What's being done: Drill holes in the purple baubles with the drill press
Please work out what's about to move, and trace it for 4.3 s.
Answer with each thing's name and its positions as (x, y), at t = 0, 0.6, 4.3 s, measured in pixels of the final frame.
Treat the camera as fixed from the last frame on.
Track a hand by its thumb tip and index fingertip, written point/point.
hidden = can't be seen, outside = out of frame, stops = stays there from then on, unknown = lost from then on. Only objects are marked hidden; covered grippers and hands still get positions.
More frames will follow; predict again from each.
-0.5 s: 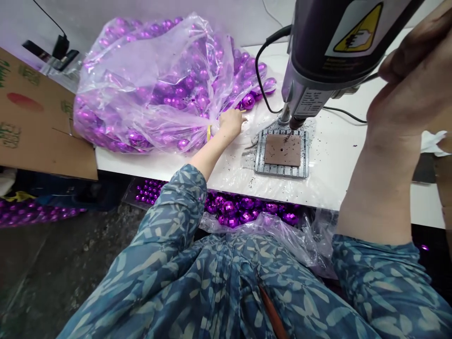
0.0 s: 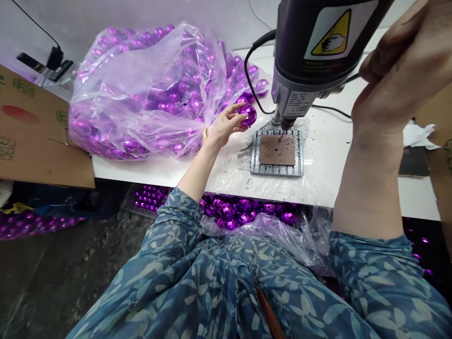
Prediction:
shiny purple bauble: (248, 115) (274, 140) hidden
shiny purple bauble: (242, 103) (242, 103) (261, 143)
left hand: (248, 116)/(247, 107) (278, 138)/(271, 132) (263, 149)/(257, 135)
right hand: outside/(399, 43) outside/(403, 33) outside/(400, 52)

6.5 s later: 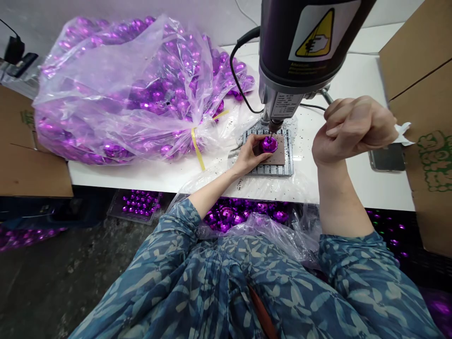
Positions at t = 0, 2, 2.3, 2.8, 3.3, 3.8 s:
shiny purple bauble: hidden (243, 96) (235, 117) (256, 145) (266, 144) (269, 144)
drill press feed lever: (327, 97) (343, 74) (341, 74) (338, 80) (338, 81) (335, 85)
left hand: (273, 154)/(266, 138) (249, 102)/(243, 88) (232, 107)/(235, 110) (259, 147)/(253, 136) (270, 151)/(266, 135) (273, 152)/(267, 138)
right hand: (353, 111)/(346, 128) outside/(379, 57) outside/(388, 52) outside/(384, 43) outside/(384, 43) outside/(370, 75)

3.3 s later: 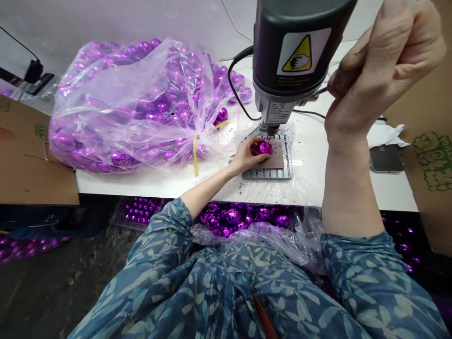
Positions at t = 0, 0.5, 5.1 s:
shiny purple bauble: (221, 116) (221, 116) (267, 149)
right hand: outside/(360, 57) (395, 25)/(351, 84) outside/(362, 60)

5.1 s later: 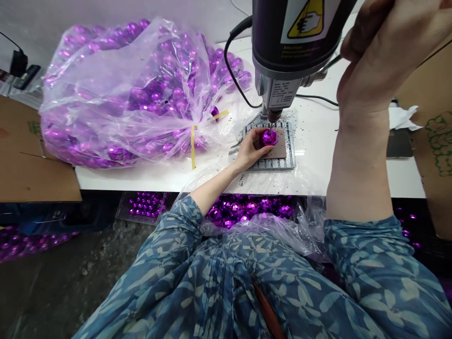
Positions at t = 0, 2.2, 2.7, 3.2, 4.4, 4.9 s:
shiny purple bauble: (269, 137) (252, 206) hidden hidden hidden hidden
shiny purple bauble: (214, 113) (214, 113) (206, 102) hidden (255, 133) (266, 136)
left hand: (273, 146)/(268, 130) (248, 208)/(256, 200) (224, 111)/(221, 107) (227, 123)/(232, 121) (260, 134)/(253, 125) (272, 146)/(263, 129)

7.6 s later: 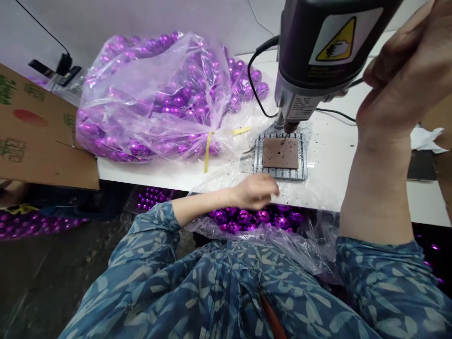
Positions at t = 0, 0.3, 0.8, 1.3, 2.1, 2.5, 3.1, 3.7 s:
shiny purple bauble: hidden hidden hidden (252, 137) (276, 142) (280, 144) (283, 147) (283, 148)
left hand: (267, 189)/(275, 199) (239, 118)/(246, 119) (246, 108)/(247, 101) (253, 136)/(250, 130) (278, 146)/(275, 132) (281, 152)/(278, 137) (286, 157)/(281, 141) (286, 155)/(280, 142)
right hand: outside/(405, 51) outside/(407, 45) outside/(407, 55) outside/(416, 43) outside/(409, 48) outside/(406, 49) outside/(410, 45) outside/(393, 70)

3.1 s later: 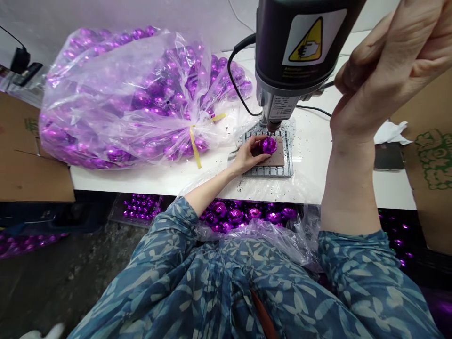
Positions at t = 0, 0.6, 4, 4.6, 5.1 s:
shiny purple bauble: hidden hidden (217, 100) (290, 120) (290, 120)
drill press feed lever: (329, 85) (326, 86) (337, 69) (337, 70) (337, 77)
left hand: (272, 154)/(267, 138) (272, 153)/(266, 140) (226, 107)/(228, 92) (232, 138)/(240, 143) (309, 225)/(298, 224)
right hand: outside/(375, 45) (414, 5)/(362, 69) outside/(378, 24) unknown

